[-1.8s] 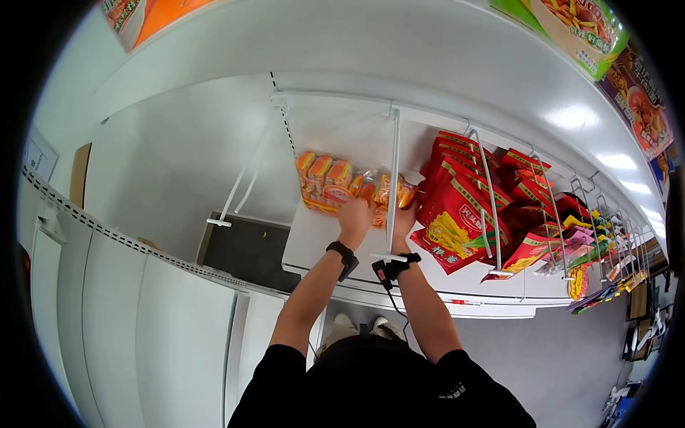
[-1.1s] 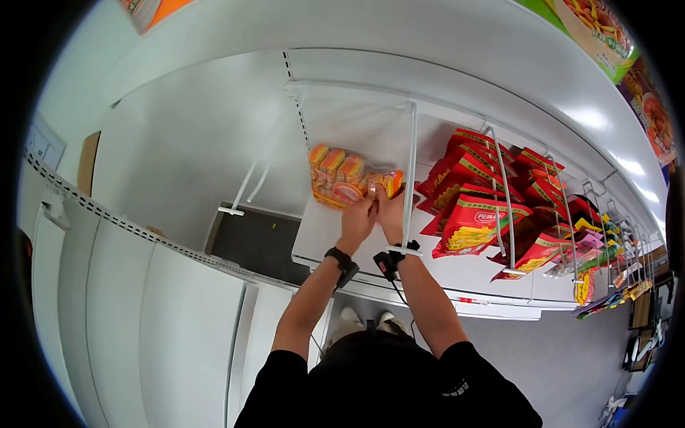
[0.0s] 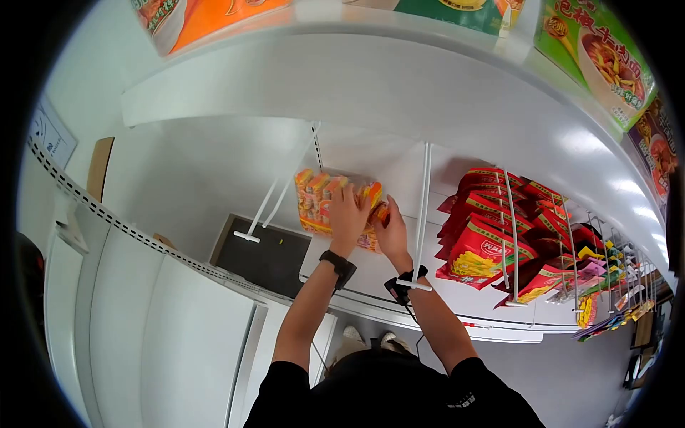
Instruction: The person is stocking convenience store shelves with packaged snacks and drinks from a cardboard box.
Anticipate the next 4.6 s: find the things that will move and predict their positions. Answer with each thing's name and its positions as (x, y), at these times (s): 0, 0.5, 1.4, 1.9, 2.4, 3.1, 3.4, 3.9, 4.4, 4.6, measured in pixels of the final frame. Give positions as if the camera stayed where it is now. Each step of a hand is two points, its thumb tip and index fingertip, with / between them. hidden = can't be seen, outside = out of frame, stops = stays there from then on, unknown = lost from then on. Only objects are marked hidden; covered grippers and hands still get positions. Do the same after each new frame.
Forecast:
orange sausage multipack: (326, 198) (328, 202) (329, 201) (335, 203) stops
left hand: (365, 195)/(353, 191) (359, 189)/(355, 185) (356, 193)/(356, 184) (373, 204)/(363, 203) (369, 202)/(363, 199) (367, 198)/(364, 198) (371, 200)/(368, 199) (370, 240)/(365, 239) (370, 243)/(369, 243) (367, 236)/(363, 241)
right hand: (380, 218)/(388, 195) (383, 225)/(381, 200) (379, 230)/(377, 216) (376, 235)/(374, 217) (375, 219)/(383, 199) (379, 222)/(383, 211) (384, 225)/(392, 213) (375, 222)/(387, 211) (372, 219)/(386, 208) (373, 213)/(392, 200)

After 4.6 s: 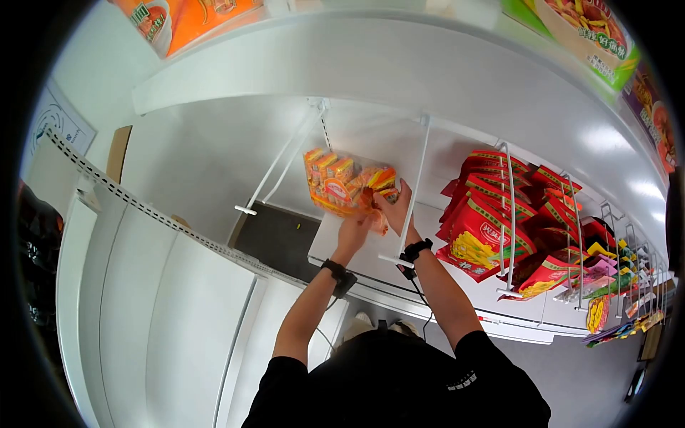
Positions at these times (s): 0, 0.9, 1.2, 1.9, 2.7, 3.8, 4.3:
orange sausage multipack: (379, 204) (422, 228) (423, 243) (402, 251) (377, 223) (384, 226) (384, 226)
orange sausage multipack: (341, 183) (345, 179) (345, 178) (386, 189) stops
left hand: (372, 218)/(368, 223) (366, 200)/(343, 187) (342, 194)/(322, 187) (385, 230)/(381, 235) (344, 222)/(335, 214) (339, 217)/(332, 215) (337, 262)/(337, 258)
right hand: (377, 195)/(397, 183) (425, 237)/(428, 234) (433, 252)/(437, 245) (415, 260)/(415, 254) (415, 233)/(422, 229) (414, 246)/(421, 241) (421, 269)/(421, 264)

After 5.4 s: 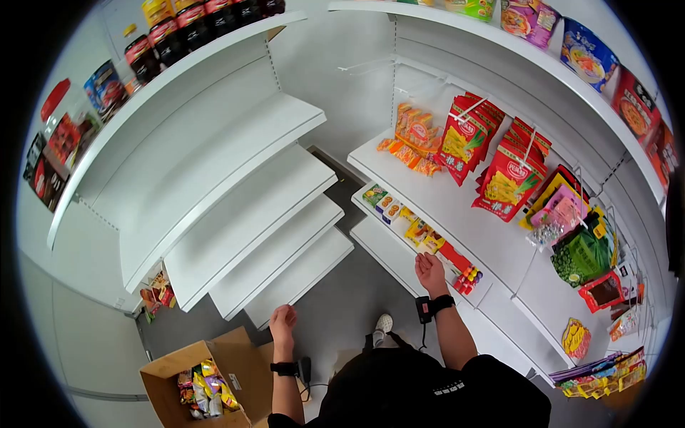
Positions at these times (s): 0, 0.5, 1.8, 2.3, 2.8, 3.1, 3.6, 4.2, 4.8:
left hand: (283, 308)/(288, 306) (275, 384)/(279, 382) outside outside outside (220, 421)/(226, 419) (230, 405)/(239, 407) (231, 397)/(234, 394) (227, 398)/(232, 398)
right hand: (428, 254)/(424, 253) (423, 331)/(419, 330) (325, 419)/(322, 417) (261, 425)/(259, 425) (249, 404)/(247, 403) (237, 375)/(236, 376) (226, 367)/(227, 369) (213, 356)/(218, 359) (199, 340)/(204, 344)

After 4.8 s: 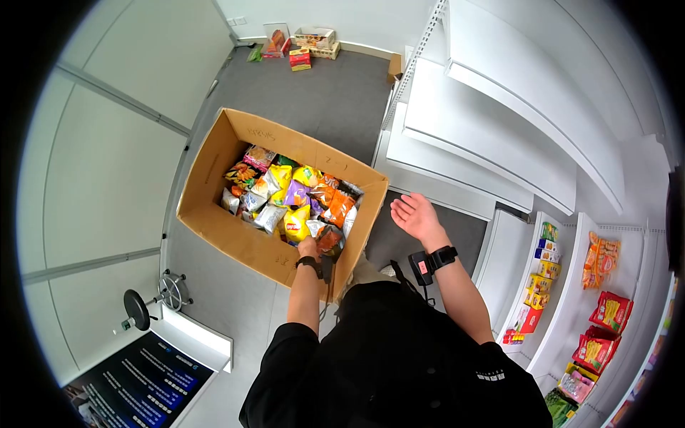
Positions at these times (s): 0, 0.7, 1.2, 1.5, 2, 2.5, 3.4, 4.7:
orange and black snack bag: (330, 240) (380, 196) (489, 236) (526, 260) (537, 263) (557, 230) (574, 198) (575, 190)
left hand: (310, 234)/(314, 237) (345, 187)/(351, 191) (473, 215)/(473, 221) (523, 249)/(516, 248) (540, 239)/(532, 243) (558, 202)/(554, 207) (555, 209)/(551, 209) (550, 226)/(548, 226)
right hand: (412, 193)/(402, 196) (425, 204)/(423, 193) (505, 255)/(502, 236) (538, 276)/(532, 262) (551, 278)/(544, 270) (572, 248)/(564, 244) (581, 205)/(576, 205) (582, 212)/(572, 211)

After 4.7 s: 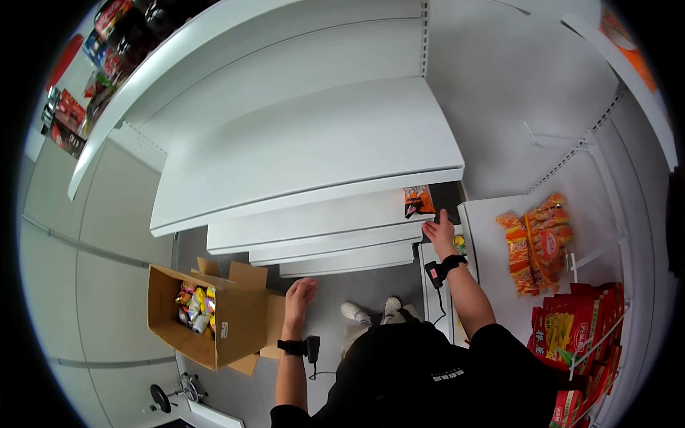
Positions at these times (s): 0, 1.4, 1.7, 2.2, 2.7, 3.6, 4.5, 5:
orange and black snack bag: (223, 298) (223, 298) (223, 298) (223, 298) (223, 298) (223, 298) (214, 296) (187, 301)
left hand: (305, 281)/(312, 280) (237, 419)/(239, 416) (235, 419)/(237, 415) (198, 379)/(202, 377) (185, 342)/(189, 341) (208, 312)/(215, 312) (205, 303)/(208, 304) (175, 318)/(178, 316)
right hand: (443, 209)/(436, 216) (294, 320)/(290, 325) (276, 321)/(273, 326) (255, 295)/(253, 300) (242, 281)/(241, 287) (209, 290)/(214, 296) (208, 291)/(214, 297) (190, 303)/(200, 310)

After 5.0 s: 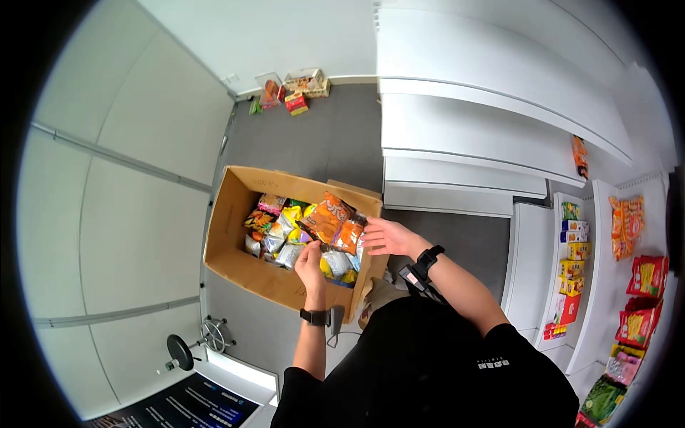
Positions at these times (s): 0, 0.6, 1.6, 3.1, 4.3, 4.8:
orange and black snack bag: (329, 218) (515, 229) (565, 208) (573, 159) stops
left hand: (315, 245)/(318, 242) (499, 261)/(501, 262) (559, 221)/(556, 224) (566, 162)/(566, 165) (544, 185)/(539, 188) (507, 246)/(506, 245)
right hand: (370, 218)/(365, 232) (534, 238)/(519, 228) (576, 220)/(570, 212) (587, 229)/(581, 226) (580, 243)/(576, 240) (574, 275)/(568, 269)

